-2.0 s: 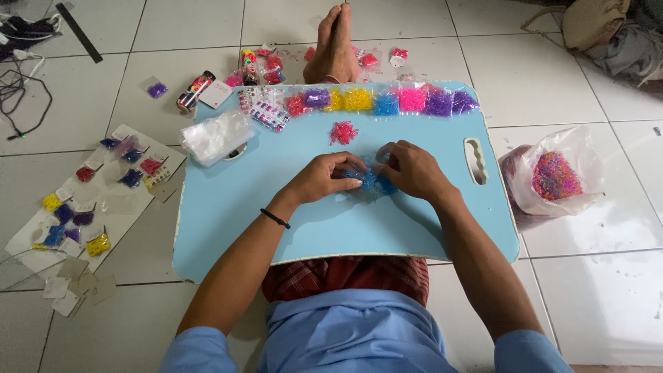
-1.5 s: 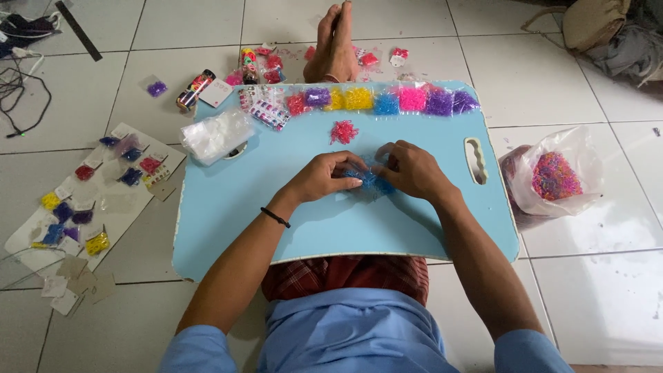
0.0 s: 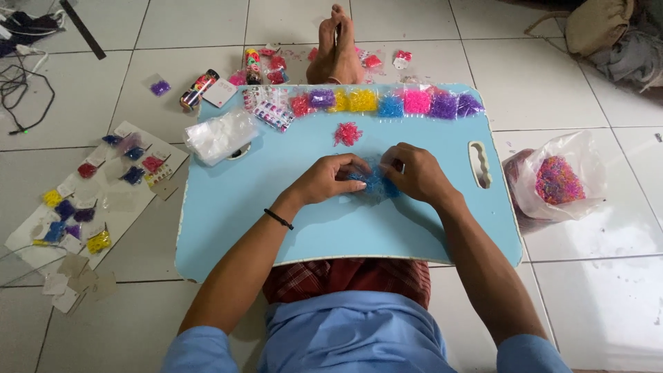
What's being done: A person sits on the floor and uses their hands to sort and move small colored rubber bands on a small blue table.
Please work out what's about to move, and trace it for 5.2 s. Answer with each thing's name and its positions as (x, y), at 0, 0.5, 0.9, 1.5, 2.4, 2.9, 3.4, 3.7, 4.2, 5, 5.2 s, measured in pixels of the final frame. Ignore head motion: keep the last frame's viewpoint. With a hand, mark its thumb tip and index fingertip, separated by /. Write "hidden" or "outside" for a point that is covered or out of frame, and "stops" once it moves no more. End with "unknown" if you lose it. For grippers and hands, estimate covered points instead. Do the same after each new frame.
right hand: (388, 169)/(384, 164) (388, 168)/(384, 163) (388, 165)/(385, 161) (403, 140)/(402, 137) (391, 144)/(386, 146) (395, 161)/(389, 157) (392, 167)/(386, 159) (388, 177)/(385, 167) (387, 174)/(387, 169) (390, 164)/(387, 159) (393, 162)/(386, 157)

